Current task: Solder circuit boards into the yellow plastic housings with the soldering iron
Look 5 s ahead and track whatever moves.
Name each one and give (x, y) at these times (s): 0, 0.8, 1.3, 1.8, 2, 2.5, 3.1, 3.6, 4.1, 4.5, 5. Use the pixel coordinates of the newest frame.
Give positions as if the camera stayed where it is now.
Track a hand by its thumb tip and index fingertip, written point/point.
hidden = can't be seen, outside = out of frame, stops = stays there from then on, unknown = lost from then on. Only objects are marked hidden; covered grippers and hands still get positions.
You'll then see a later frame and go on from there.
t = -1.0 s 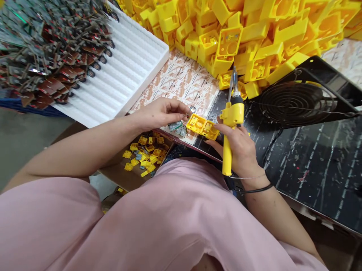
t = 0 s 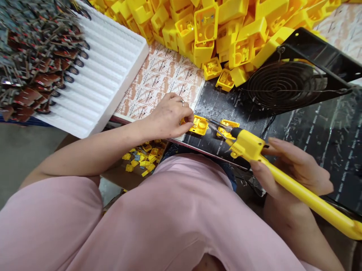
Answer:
yellow soldering iron: (249, 146) (238, 149) (240, 144) (240, 145) (235, 145) (251, 140) (279, 131) (260, 120) (254, 120) (247, 120) (247, 113)
yellow plastic housing: (199, 126) (199, 126) (199, 126) (199, 126) (199, 126) (199, 126) (199, 126) (186, 127) hidden hidden hidden
yellow plastic housing: (228, 129) (228, 129) (228, 129) (228, 129) (228, 129) (228, 129) (228, 129) (228, 131) (225, 129) (222, 129) (220, 131)
yellow plastic housing: (212, 69) (212, 69) (212, 69) (212, 69) (212, 69) (212, 69) (212, 69) (212, 69) (216, 66) (202, 119) (202, 119)
left hand: (191, 122)/(188, 125) (191, 119)/(185, 123) (194, 119)/(184, 127) (190, 115)/(189, 120) (191, 116)/(189, 121) (191, 116)/(190, 118) (191, 115)/(188, 117) (184, 133)/(191, 124) (209, 72)/(214, 71) (213, 99)/(211, 84) (196, 49)/(196, 39)
right hand: (248, 156)/(264, 138) (238, 163)/(239, 165) (238, 155)/(252, 139) (239, 154)/(251, 145) (233, 155)/(243, 158) unknown

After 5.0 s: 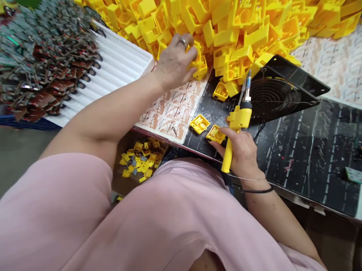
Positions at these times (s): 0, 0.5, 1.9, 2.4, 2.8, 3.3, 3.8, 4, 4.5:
yellow soldering iron: (240, 120) (216, 115) (234, 123) (245, 125) (243, 121) (198, 112) (218, 119) (219, 120) (200, 114)
yellow plastic housing: (200, 124) (201, 130) (200, 135) (200, 135) (200, 135) (201, 135) (203, 135) (203, 135) hidden
yellow plastic housing: hidden (176, 94) (186, 131) stops
green circuit board with wires: hidden hidden hidden hidden hidden (159, 110) (163, 124) (163, 124) (169, 128)
left hand: (195, 65)/(195, 58) (179, 99)/(182, 82) (179, 126)/(189, 106) (99, 37)/(97, 30) unknown
right hand: (213, 139)/(217, 129) (200, 136)/(198, 127) (210, 148)/(215, 132) (217, 139)/(220, 129) (213, 139)/(219, 125) (183, 136)/(179, 125) (200, 139)/(196, 131) (200, 142)/(199, 133) (187, 136)/(181, 126)

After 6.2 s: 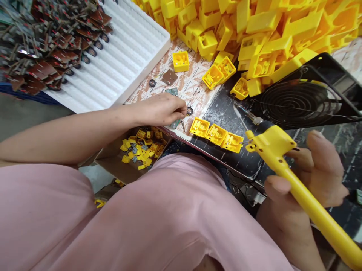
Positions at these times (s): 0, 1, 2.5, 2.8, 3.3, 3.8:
yellow soldering iron: (274, 148) (240, 151) (262, 137) (247, 120) (235, 111) (257, 156)
yellow plastic housing: (200, 127) (200, 127) (200, 127) (200, 128) (205, 126) (205, 137)
green circuit board with wires: (176, 123) hidden hidden (186, 122) hidden hidden
left hand: (179, 114)/(181, 117) (187, 122)/(187, 124) (192, 118)/(189, 120) (197, 123)/(198, 121) (199, 118)/(198, 123) (194, 120)/(192, 123)
right hand: (269, 171)/(306, 138) (236, 162)/(253, 151) (243, 159)/(262, 130) (213, 139)/(219, 129) (207, 133)/(213, 122) (247, 170)/(267, 150)

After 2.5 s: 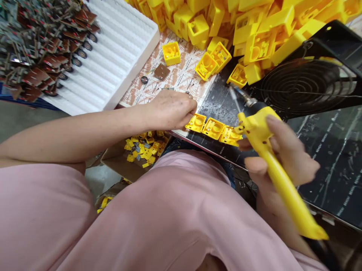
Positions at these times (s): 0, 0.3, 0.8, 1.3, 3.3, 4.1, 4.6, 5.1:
yellow soldering iron: (260, 128) (243, 110) (230, 101) (255, 149) (274, 137) (251, 86) (224, 87) (283, 131)
yellow plastic housing: (214, 129) (213, 129) (214, 126) (216, 130) (216, 130) (216, 115) (204, 113) (206, 114)
yellow plastic housing: (196, 123) (196, 123) (201, 121) (201, 132) stops
green circuit board with wires: (166, 91) (166, 91) (166, 91) (166, 91) (166, 91) (172, 101) (171, 100) (186, 96)
left hand: (187, 113)/(186, 116) (192, 117)/(194, 116) (194, 112)/(194, 118) (189, 115)/(188, 118) (189, 118)/(192, 115) (164, 99)/(177, 99) (176, 106)/(180, 106) (194, 104)/(195, 106)
right hand: (239, 153)/(260, 120) (209, 134)/(214, 122) (202, 128)/(207, 115) (246, 164)/(265, 141) (251, 162)/(266, 127) (214, 123)/(218, 101) (207, 119)/(205, 102) (267, 152)/(311, 112)

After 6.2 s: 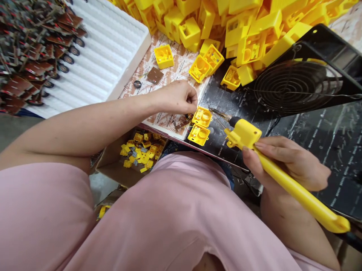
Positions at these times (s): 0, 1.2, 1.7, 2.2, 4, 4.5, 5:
yellow soldering iron: (246, 135) hidden hidden (240, 144) (274, 131) (251, 119) (248, 119)
yellow plastic housing: (245, 137) (245, 137) (245, 137) (245, 137) (242, 139) (222, 132) (221, 132)
yellow plastic housing: (199, 135) (199, 135) (199, 135) (199, 135) (175, 140) hidden hidden
yellow plastic housing: (164, 56) (164, 56) (164, 56) (164, 56) (164, 56) (165, 58) (196, 122)
left hand: (190, 108)/(190, 111) (189, 114)/(189, 117) (187, 114)/(187, 117) (188, 115)/(186, 117) (180, 154)/(182, 142) (184, 63)/(171, 48) (194, 131)/(211, 109)

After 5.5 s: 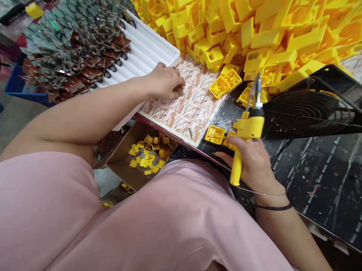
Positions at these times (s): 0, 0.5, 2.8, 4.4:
yellow soldering iron: (249, 128) (242, 120) (258, 163) hidden
right hand: (221, 148)/(225, 137) (213, 141)/(218, 130) (256, 173)/(275, 167) unknown

